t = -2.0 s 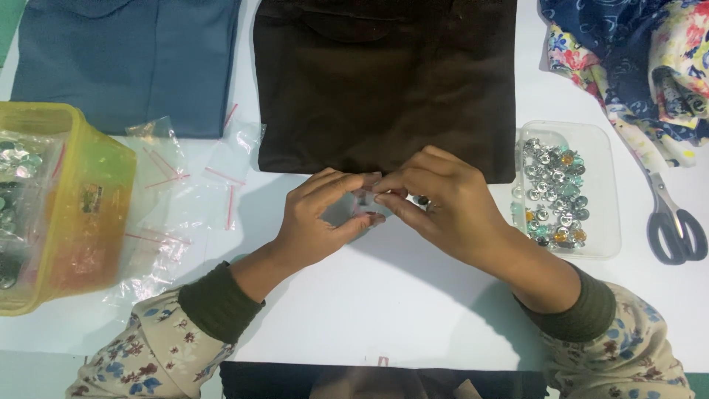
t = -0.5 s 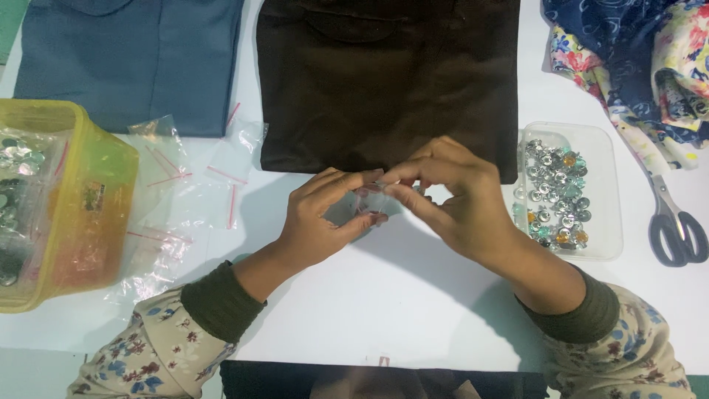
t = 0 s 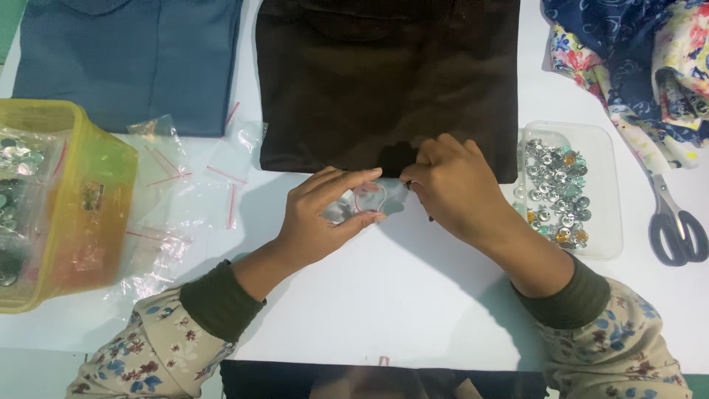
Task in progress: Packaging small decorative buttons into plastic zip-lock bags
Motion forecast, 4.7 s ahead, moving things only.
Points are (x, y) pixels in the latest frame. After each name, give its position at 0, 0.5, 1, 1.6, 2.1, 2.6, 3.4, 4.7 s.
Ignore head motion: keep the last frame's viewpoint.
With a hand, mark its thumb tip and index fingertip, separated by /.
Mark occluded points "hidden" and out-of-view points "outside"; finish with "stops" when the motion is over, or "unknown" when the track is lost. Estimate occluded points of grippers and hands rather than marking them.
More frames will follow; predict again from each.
dark round metal button: hidden hidden hidden (421, 192) (383, 186) hidden hidden hidden
dark round metal button: (425, 200) (425, 200) (425, 200) (425, 200) (425, 200) (425, 200) (414, 189) hidden
right hand: (417, 184)/(410, 177) (404, 169)/(402, 164) (400, 175)/(398, 168) (428, 185)/(426, 185) (395, 189)/(391, 185) (418, 184)/(413, 176) (420, 187)/(422, 188) (439, 201)/(436, 202)

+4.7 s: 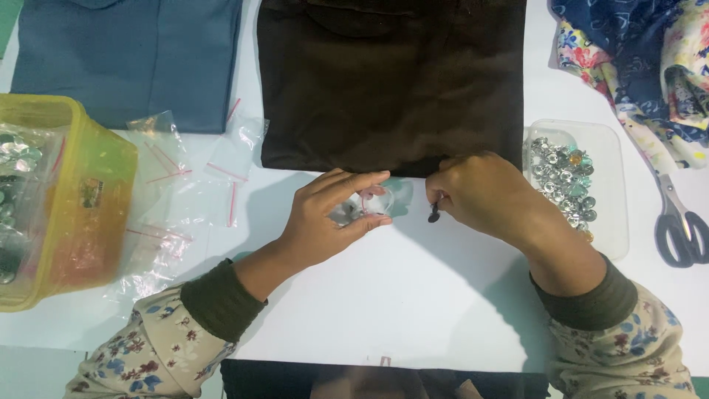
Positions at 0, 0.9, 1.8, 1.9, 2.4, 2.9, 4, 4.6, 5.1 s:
small clear zip-lock bag: (368, 203) (369, 204) (368, 203) (368, 203) (368, 205) (365, 207) (375, 210) (376, 188) (384, 175)
dark round metal button: (434, 207) (383, 202) hidden hidden hidden hidden hidden hidden hidden
dark round metal button: (433, 217) hidden (426, 200) (418, 195) (379, 205) hidden hidden hidden hidden
left hand: (391, 218)/(387, 178) (392, 216)/(387, 178) (390, 218)/(388, 177) (389, 218)/(388, 177) (390, 217)/(388, 178) (388, 218)/(389, 178) (372, 195)/(375, 198) (386, 208)/(378, 183) (376, 198)/(362, 178)
right hand: (443, 199)/(439, 200) (397, 202)/(389, 198) (438, 201)/(439, 203) (434, 197)/(434, 194) (393, 211)/(384, 198) (391, 220)/(385, 216) (383, 194)/(381, 189) (396, 177)/(397, 174) (375, 183)/(378, 177)

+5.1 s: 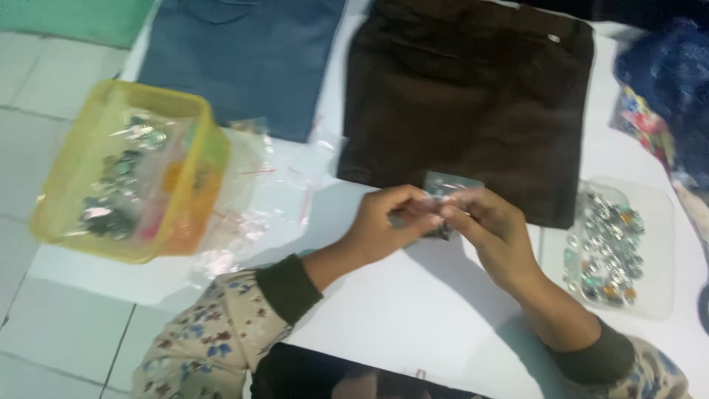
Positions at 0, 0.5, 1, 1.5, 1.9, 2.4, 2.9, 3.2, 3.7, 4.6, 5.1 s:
small clear zip-lock bag: (449, 203) (391, 191) (130, 191) (115, 182) (127, 182) (133, 158) (133, 158) (133, 158) hidden hidden hidden
left hand: (438, 221)/(428, 202) (370, 208)/(373, 185) (99, 189)/(82, 166) (90, 176)/(79, 157) (98, 187)/(107, 186) (38, 173)/(35, 156) (393, 235)/(394, 227) (535, 254)/(546, 245) (594, 233)/(601, 234) (591, 229)/(599, 229) (592, 224)/(615, 219)
right hand: (442, 208)/(444, 204) (408, 196)/(415, 190) (163, 199)/(145, 180) (144, 190)/(132, 183) (141, 194)/(153, 195) (163, 177)/(147, 164) (393, 235)/(392, 219) (568, 227)/(575, 209) (674, 230)/(676, 213) (607, 240)/(618, 233) (616, 237)/(618, 229)

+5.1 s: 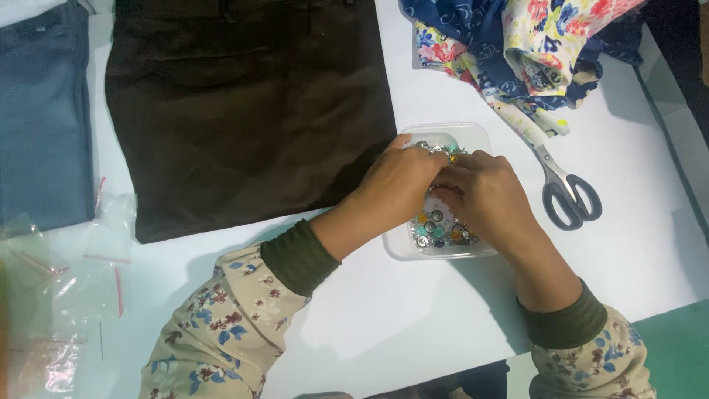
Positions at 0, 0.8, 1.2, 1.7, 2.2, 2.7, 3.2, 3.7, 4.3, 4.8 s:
silver-backed dark button: hidden hidden (443, 172) (450, 151) (359, 219) (303, 224) (296, 224) (290, 224) (290, 224) hidden
silver-backed dark button: hidden hidden (451, 173) (457, 152) (368, 219) (317, 221) (315, 223) (313, 222) (313, 222) hidden
left hand: (421, 183)/(437, 171) (418, 196)/(425, 188) (435, 174)/(441, 173) (443, 156)/(450, 150) (351, 228)/(359, 224) (294, 237)/(297, 223) (290, 232)/(296, 221) (523, 364)/(536, 350) (414, 169)/(421, 167) (418, 169)/(427, 165)
right hand: (438, 191)/(438, 183) (439, 196)/(440, 186) (454, 178)/(451, 168) (459, 159)/(459, 145) (367, 234)/(362, 228) (318, 232)/(317, 228) (308, 237)/(304, 230) (426, 162)/(427, 154) (446, 180)/(441, 169) (457, 169)/(444, 159)

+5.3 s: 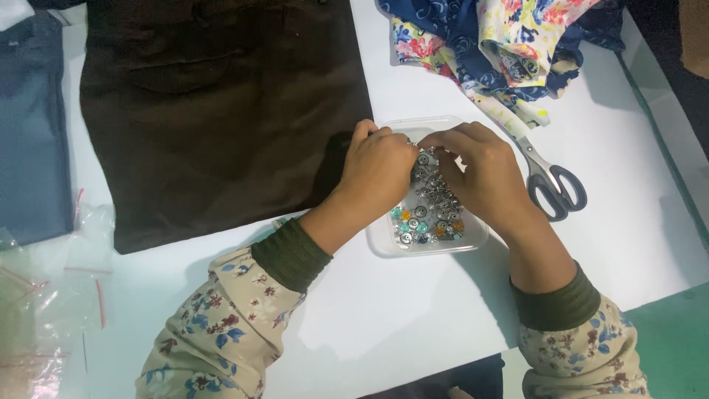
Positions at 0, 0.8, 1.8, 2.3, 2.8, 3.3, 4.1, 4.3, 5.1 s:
silver-backed dark button: hidden hidden (419, 138) (352, 195) (283, 232) (280, 228) (278, 233) stops
silver-backed dark button: hidden hidden (426, 145) (353, 199) (289, 237) (286, 236) (294, 234) (296, 233) hidden
left hand: (401, 167)/(407, 163) (400, 169)/(411, 166) (416, 138)/(426, 120) (350, 207)/(342, 184) (272, 244)/(263, 221) (264, 237)/(259, 214) (343, 217)/(341, 171) (394, 191)/(405, 164) (399, 167)/(408, 158)
right hand: (441, 153)/(425, 141) (435, 173)/(437, 166) (421, 152)/(432, 148) (350, 206)/(346, 196) (293, 238)/(287, 233) (290, 233)/(281, 228) (354, 180)/(348, 180) (438, 141)/(429, 128) (439, 170)/(437, 163)

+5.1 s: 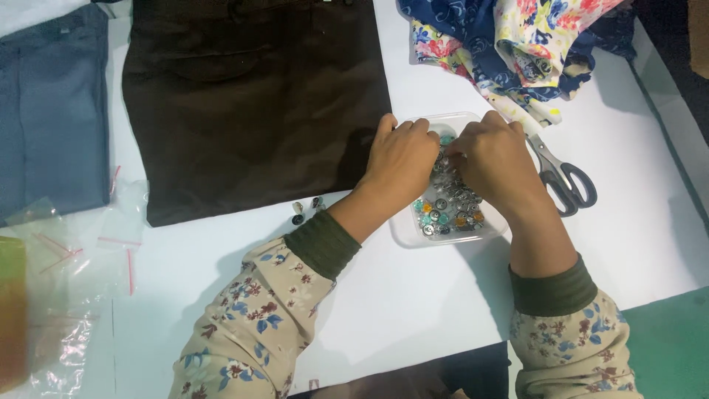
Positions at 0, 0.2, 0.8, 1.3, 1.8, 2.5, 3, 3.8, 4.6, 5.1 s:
silver-backed dark button: hidden hidden hidden hidden hidden hidden hidden (439, 134) (302, 225) (297, 221)
silver-backed dark button: hidden hidden hidden hidden hidden hidden hidden (448, 132) (324, 217) (319, 215)
left hand: (416, 159)/(425, 150) (417, 155)/(424, 150) (420, 161)/(428, 157) (422, 141)/(437, 132) (420, 147)/(435, 133) (418, 152)/(425, 150) (420, 154)/(425, 155) (431, 141)/(435, 137) (295, 233)/(296, 230) (295, 231)/(290, 216)
right hand: (455, 162)/(454, 155) (448, 168)/(450, 158) (448, 163)/(446, 157) (456, 142)/(450, 135) (454, 147)/(449, 140) (455, 144)/(448, 140) (453, 146)/(448, 140) (448, 131)/(445, 127) (330, 226)/(327, 223) (327, 220)/(321, 212)

